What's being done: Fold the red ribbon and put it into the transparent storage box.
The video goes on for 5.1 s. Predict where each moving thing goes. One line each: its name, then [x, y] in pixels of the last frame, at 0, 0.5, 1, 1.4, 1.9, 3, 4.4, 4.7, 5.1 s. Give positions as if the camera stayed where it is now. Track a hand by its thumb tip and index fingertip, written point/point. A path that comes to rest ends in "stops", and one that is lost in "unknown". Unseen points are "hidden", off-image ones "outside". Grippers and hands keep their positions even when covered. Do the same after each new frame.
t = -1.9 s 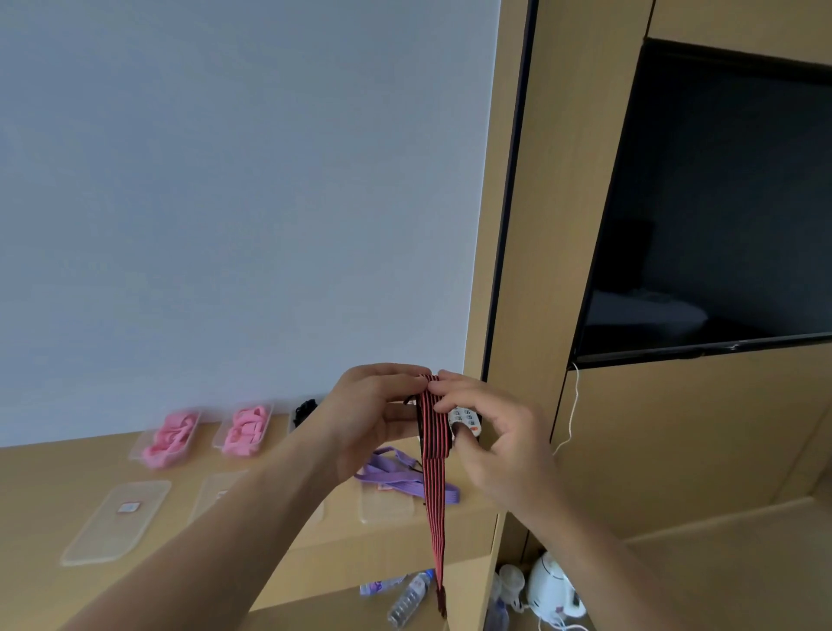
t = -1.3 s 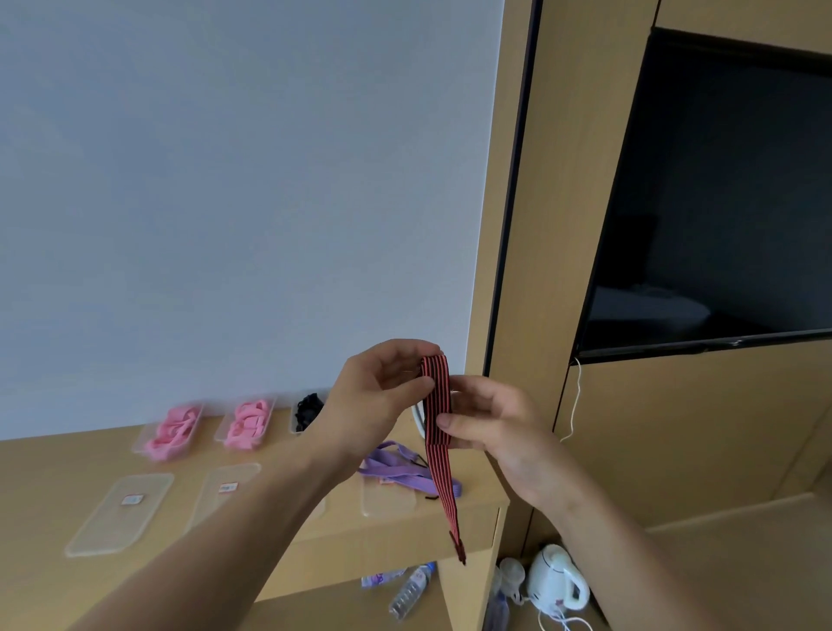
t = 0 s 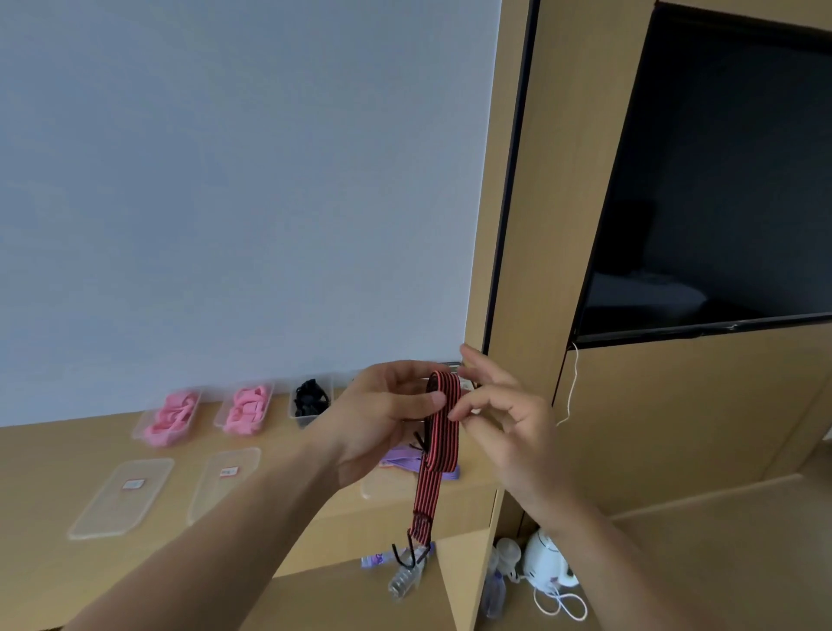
red and black striped ribbon with hooks: [439, 432] [429, 416] [432, 408] [429, 428] [412, 437] [318, 443] [375, 388] [365, 398] [364, 402]
left hand: [441, 401]/[452, 378] [429, 386]/[434, 354] [409, 372]/[438, 418] [423, 387]/[438, 408] [402, 408]/[415, 410] [309, 432]/[304, 422] [356, 389]/[349, 389] [358, 405]/[352, 405] [359, 408]/[352, 404]
right hand: [461, 416]/[451, 419] [432, 415]/[425, 392] [429, 409]/[436, 366] [429, 439]/[428, 396] [440, 491]/[409, 401] [337, 475]/[333, 458] [378, 392]/[381, 379] [366, 406]/[372, 393] [365, 403]/[376, 397]

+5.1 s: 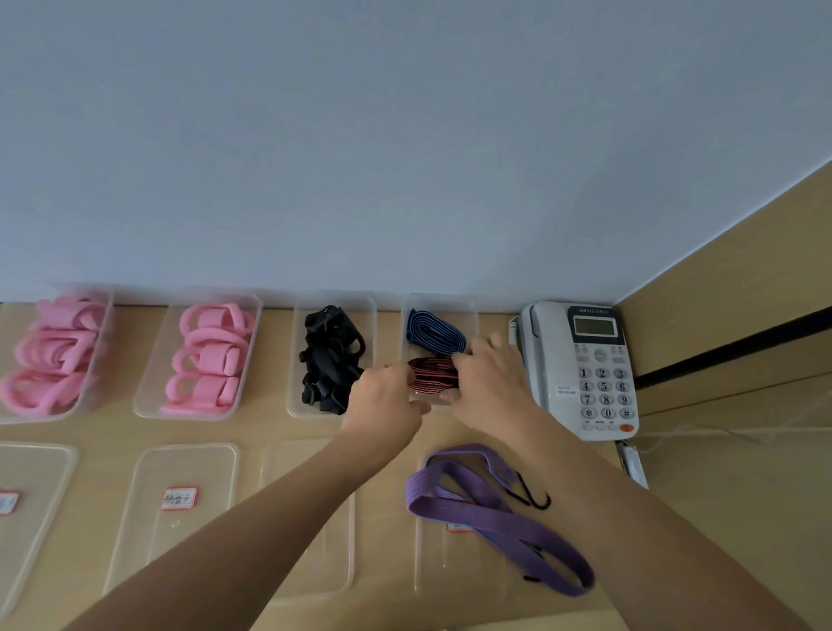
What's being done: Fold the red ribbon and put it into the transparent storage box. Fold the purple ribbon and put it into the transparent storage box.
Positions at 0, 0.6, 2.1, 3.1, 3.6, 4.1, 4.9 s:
red and black striped ribbon with hooks: [433, 375] [435, 370] [430, 355] [436, 363] stops
purple striped ribbon with hooks: [491, 518] [491, 518] [491, 518] [491, 518] [475, 497] [495, 517] hidden
left hand: [426, 402]/[412, 382] [427, 402]/[412, 379] [432, 406]/[419, 331] [436, 411]/[439, 385] [447, 490]/[453, 453] [452, 488]/[460, 488] unknown
right hand: [437, 387]/[457, 367] [431, 377]/[452, 370] [431, 386]/[441, 348] [516, 471]/[517, 468] [515, 525]/[519, 493] [536, 539]/[547, 525] unknown

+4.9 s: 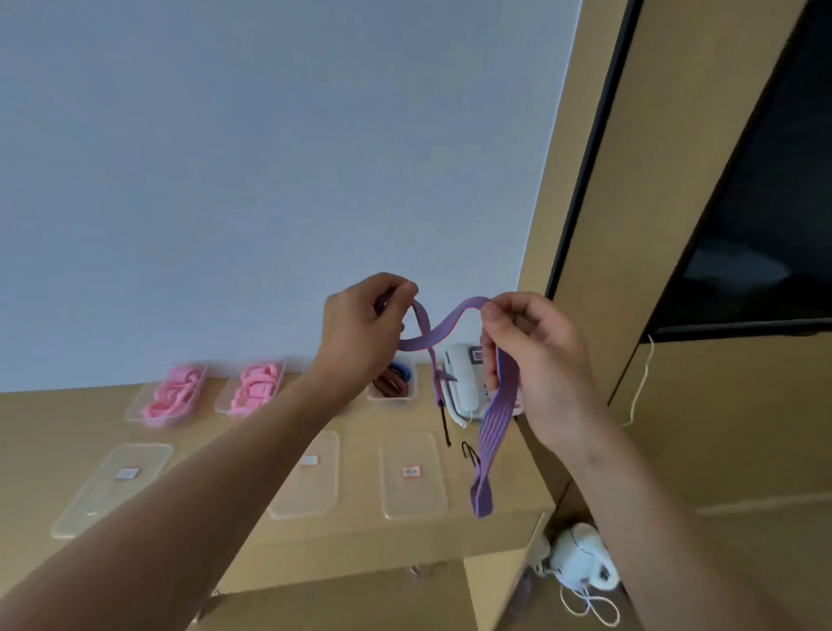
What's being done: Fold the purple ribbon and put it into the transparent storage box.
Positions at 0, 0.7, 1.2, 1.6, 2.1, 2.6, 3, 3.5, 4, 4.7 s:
purple striped ribbon with hooks: [468, 345] [460, 489] [484, 495] [526, 526] [573, 521] [557, 494] [541, 492] [546, 498] [569, 501] [589, 513]
left hand: [404, 287]/[417, 302] [538, 345]/[555, 344] [531, 483]/[517, 478] [550, 564]/[558, 568] [570, 443]/[610, 495] [589, 494]/[583, 470] [556, 463]/[545, 504] [543, 450]/[571, 463] [566, 468]/[597, 465] [618, 490]/[596, 525]
right hand: [485, 308]/[487, 316] [538, 422]/[498, 426] [517, 405]/[574, 337] [569, 418]/[553, 406] [616, 448]/[592, 431] [576, 436]/[593, 398] [566, 439]/[582, 427] [590, 490]/[558, 477] [576, 492]/[586, 482] [603, 511]/[624, 462]

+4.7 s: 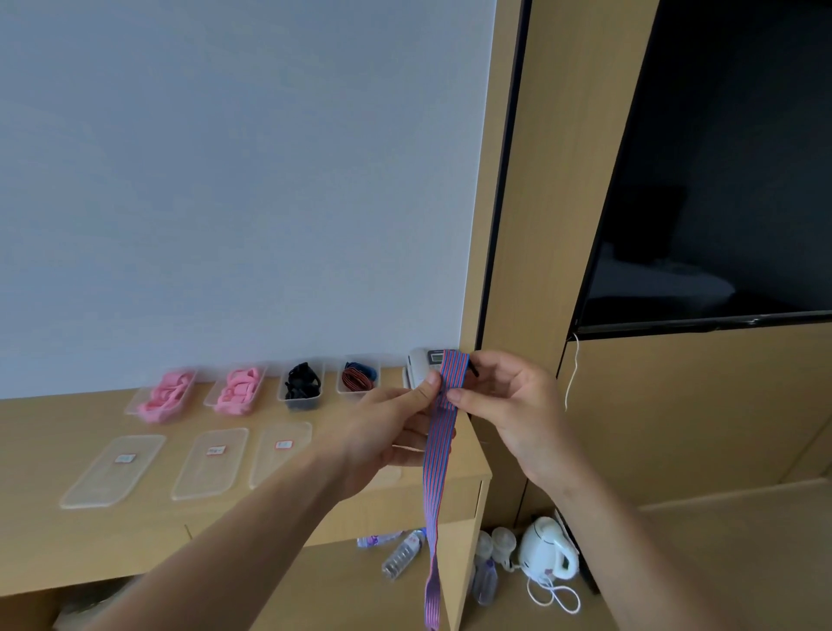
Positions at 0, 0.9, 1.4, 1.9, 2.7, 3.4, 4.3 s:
purple striped ribbon with hooks: [446, 403] [450, 417] [451, 402] [459, 392] [441, 416] [444, 388] [436, 415]
left hand: [444, 372]/[454, 415] [450, 394]/[463, 388] [444, 392]/[452, 372] [442, 374]/[463, 399] [444, 388]/[454, 384] [438, 374]/[447, 358] [430, 396]/[451, 389]
right hand: [448, 396]/[454, 362] [481, 403]/[455, 403] [467, 390]/[451, 379] [461, 393]/[460, 366] [466, 400]/[447, 403] [442, 398]/[441, 369] [463, 397]/[436, 387]

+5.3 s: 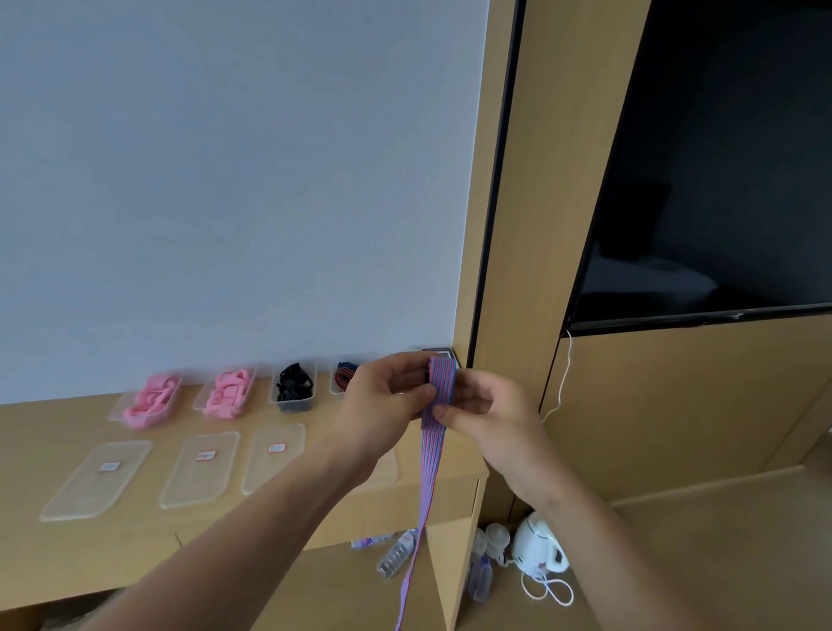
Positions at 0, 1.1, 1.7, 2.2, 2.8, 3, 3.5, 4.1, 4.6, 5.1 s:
purple striped ribbon with hooks: [438, 398] [450, 419] [432, 406] [447, 396] [445, 421] [441, 434] [437, 429] [440, 433] [454, 411] [450, 428]
left hand: [427, 391]/[444, 363] [443, 383]/[459, 396] [430, 399]/[438, 363] [434, 371]/[455, 409] [440, 383]/[457, 397] [440, 400]/[453, 393] [431, 417]/[434, 381] [428, 423]/[454, 408] [435, 394]/[455, 430] [427, 393]/[453, 422]
right hand: [433, 410]/[431, 381] [465, 410]/[457, 391] [440, 417]/[443, 384] [446, 401]/[443, 377] [450, 427]/[441, 394] [464, 435]/[443, 414] [435, 433]/[440, 402] [441, 432]/[425, 424] [452, 409]/[452, 381] [463, 428]/[450, 394]

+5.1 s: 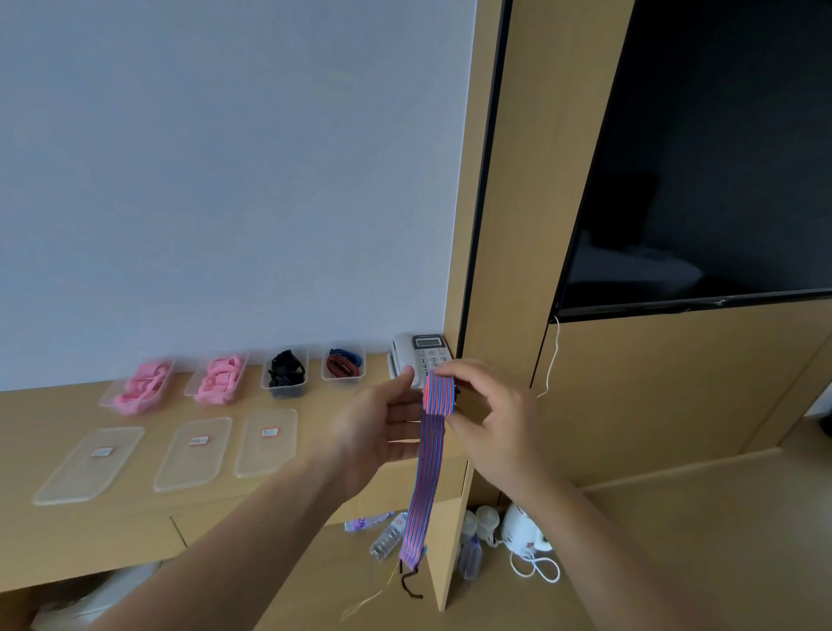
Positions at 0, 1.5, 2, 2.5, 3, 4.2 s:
purple striped ribbon with hooks: [437, 403] [440, 399] [425, 428] [424, 429] [416, 430] [316, 451]
left hand: [415, 371]/[440, 400] [419, 370]/[444, 426] [422, 390]/[439, 409] [420, 406]/[428, 399] [416, 406]/[421, 387] [319, 438]/[313, 408]
right hand: [449, 404]/[436, 371] [439, 412]/[444, 362] [434, 438]/[427, 401] [431, 422]/[432, 396] [410, 442]/[407, 409] [319, 458]/[331, 458]

